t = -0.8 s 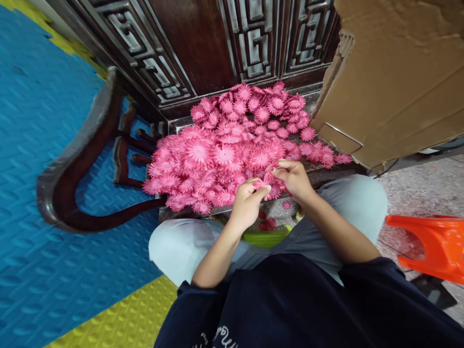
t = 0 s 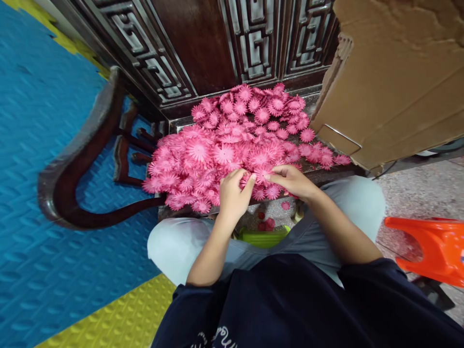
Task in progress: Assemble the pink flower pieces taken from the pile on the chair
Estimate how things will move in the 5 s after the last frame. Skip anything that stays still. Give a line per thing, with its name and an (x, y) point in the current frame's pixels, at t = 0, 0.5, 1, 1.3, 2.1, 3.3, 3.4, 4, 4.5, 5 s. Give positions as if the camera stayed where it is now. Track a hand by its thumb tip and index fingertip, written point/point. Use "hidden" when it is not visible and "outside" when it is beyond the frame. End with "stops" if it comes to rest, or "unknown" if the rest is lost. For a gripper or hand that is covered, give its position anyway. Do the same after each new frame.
left hand: (255, 175)/(249, 185) (259, 177)/(256, 178) (259, 177)/(258, 176) (258, 177)/(257, 178) (257, 176)/(257, 178) (258, 179)/(256, 188) (259, 180)/(258, 188) (254, 172)/(254, 173) (258, 173)/(257, 178) (257, 174)/(258, 181)
right hand: (264, 177)/(273, 184) (262, 175)/(268, 181) (263, 178)/(263, 180) (261, 178)/(260, 179) (266, 167)/(273, 174) (263, 175)/(265, 179) (266, 170)/(270, 177) (264, 172)/(267, 176) (263, 172)/(263, 172) (267, 166)/(268, 169)

